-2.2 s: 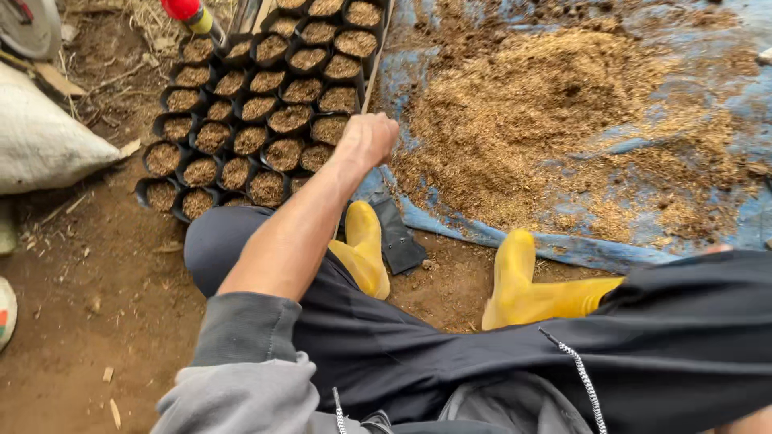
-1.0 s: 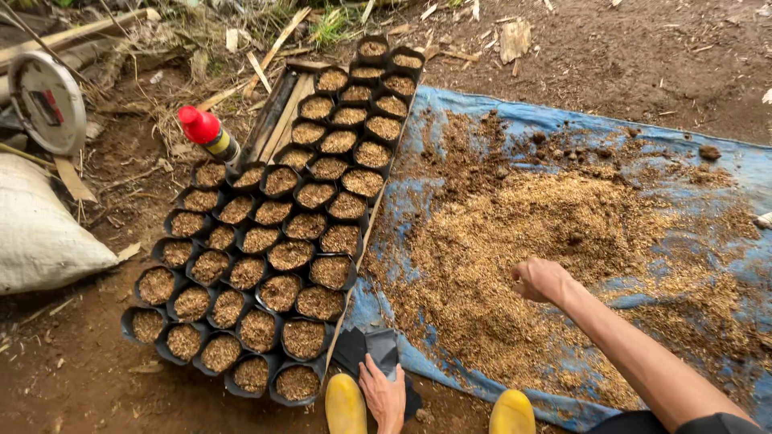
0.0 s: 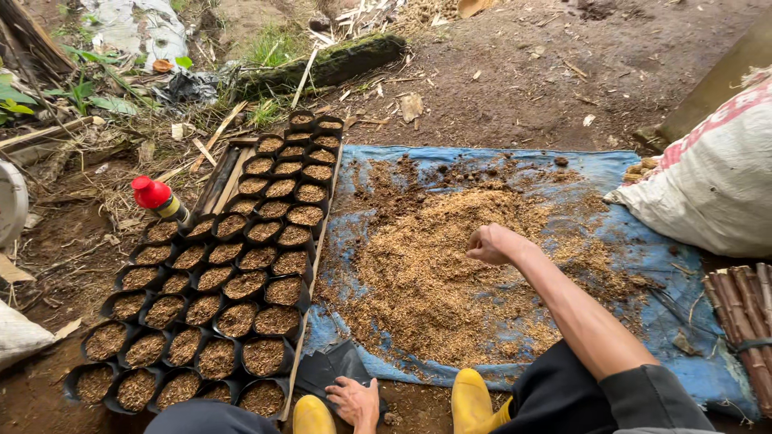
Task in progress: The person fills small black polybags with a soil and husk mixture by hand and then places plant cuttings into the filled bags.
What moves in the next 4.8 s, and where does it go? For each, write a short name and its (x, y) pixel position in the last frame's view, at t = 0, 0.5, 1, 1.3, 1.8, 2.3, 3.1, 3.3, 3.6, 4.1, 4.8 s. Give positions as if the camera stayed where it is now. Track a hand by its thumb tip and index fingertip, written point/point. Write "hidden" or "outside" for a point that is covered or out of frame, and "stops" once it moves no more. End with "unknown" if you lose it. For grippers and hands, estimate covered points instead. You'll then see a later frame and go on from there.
left hand: (375, 380)/(335, 381) (368, 385)/(338, 381) (361, 380)/(340, 379) (361, 383)/(340, 382) (358, 383)/(340, 386) (353, 392)/(358, 396) (371, 396)/(346, 390) (372, 393)/(347, 391) (364, 394)/(345, 389) (356, 395)/(343, 386) (371, 398)/(344, 392)

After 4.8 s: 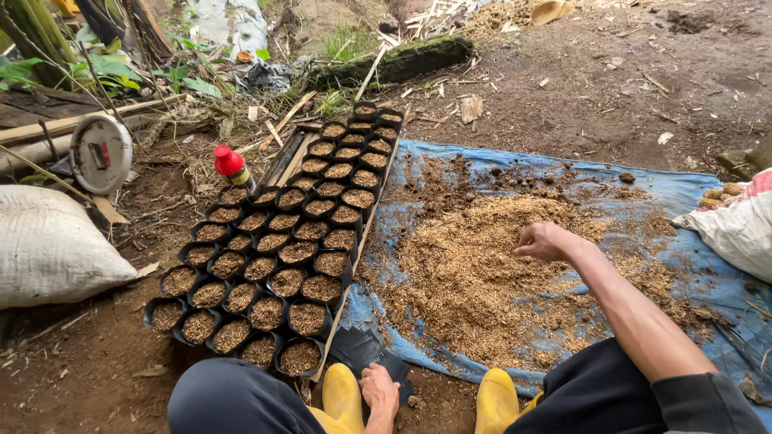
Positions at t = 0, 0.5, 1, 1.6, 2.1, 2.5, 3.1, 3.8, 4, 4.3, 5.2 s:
small black polybag: hidden (388, 372) (425, 273) (504, 231) (488, 225) (491, 213) (480, 236) (478, 275) (436, 240) (487, 250) (472, 232)
small black polybag: hidden hidden (423, 276) (498, 234) (484, 227) (485, 223) (474, 239) (482, 245) (484, 247) (487, 250) (470, 234)
left hand: (397, 383)/(374, 371) (377, 381)/(383, 381) (428, 261)/(426, 261) (487, 228)/(487, 227) (485, 205)/(485, 208) (484, 200)/(478, 184) (480, 210)/(475, 206) (484, 238)/(486, 239) (492, 250)/(492, 245) (470, 239)/(471, 241) (473, 204)/(471, 199)
right hand: (513, 253)/(518, 255) (517, 253)/(522, 255) (493, 239)/(497, 238) (537, 203)/(534, 200) (524, 192)/(520, 192) (501, 186)/(496, 188) (491, 208)/(489, 211) (439, 330)/(450, 333) (457, 287)/(460, 294) (508, 211)/(511, 220) (501, 224)/(496, 222)

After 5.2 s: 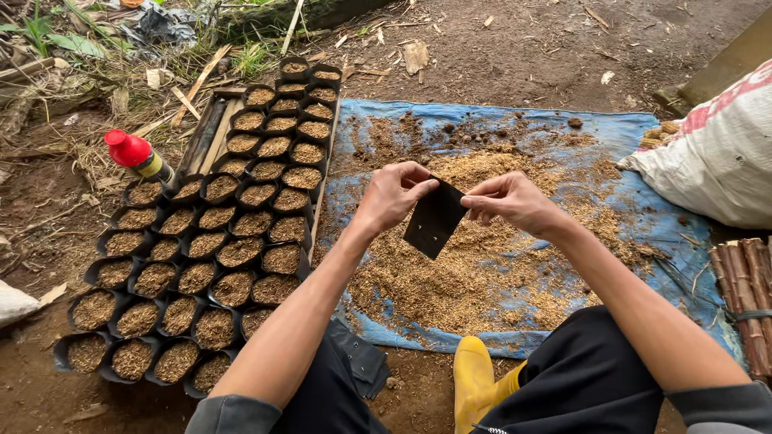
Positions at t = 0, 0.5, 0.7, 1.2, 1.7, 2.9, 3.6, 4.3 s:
small black polybag: (435, 217) (452, 192) (448, 201) (457, 207) (464, 198) (463, 178) stops
small black polybag: (433, 219) (450, 195) (444, 206) (455, 210) (462, 203) (461, 182) stops
left hand: (434, 186)/(431, 178) (455, 183)/(452, 175) (460, 184)/(459, 175) (459, 180)/(470, 172) (457, 176)/(474, 165) (466, 186)/(472, 153) (466, 203)/(476, 151) (477, 196)/(475, 153)
right hand: (466, 206)/(460, 203) (463, 192)/(460, 189) (464, 190)/(460, 187) (470, 186)/(464, 185) (474, 180)/(470, 181) (462, 203)/(467, 165) (469, 199)/(470, 165) (472, 202)/(470, 164)

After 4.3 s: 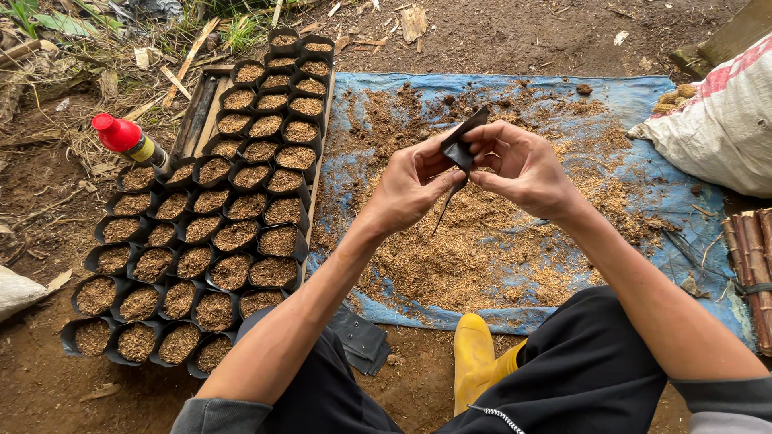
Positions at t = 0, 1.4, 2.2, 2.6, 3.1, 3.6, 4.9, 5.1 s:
small black polybag: (460, 154) (454, 156) (466, 145) (469, 149) (474, 168) (509, 154) (486, 201) (502, 195)
small black polybag: (456, 159) (453, 159) (465, 149) (467, 153) (463, 178) (412, 177) (367, 356) (367, 356)
left hand: (469, 174)/(468, 128) (465, 172)/(457, 137) (479, 163)/(461, 156) (479, 170)/(463, 155) (461, 164)/(455, 160) (384, 184)/(385, 177) (464, 210)/(467, 208) (496, 189)/(498, 184)
right hand: (465, 181)/(462, 140) (458, 177)/(458, 151) (470, 158)/(469, 159) (471, 161)/(466, 156) (489, 157)/(484, 154) (550, 143)/(544, 140) (513, 169)/(508, 165) (538, 184)/(534, 177)

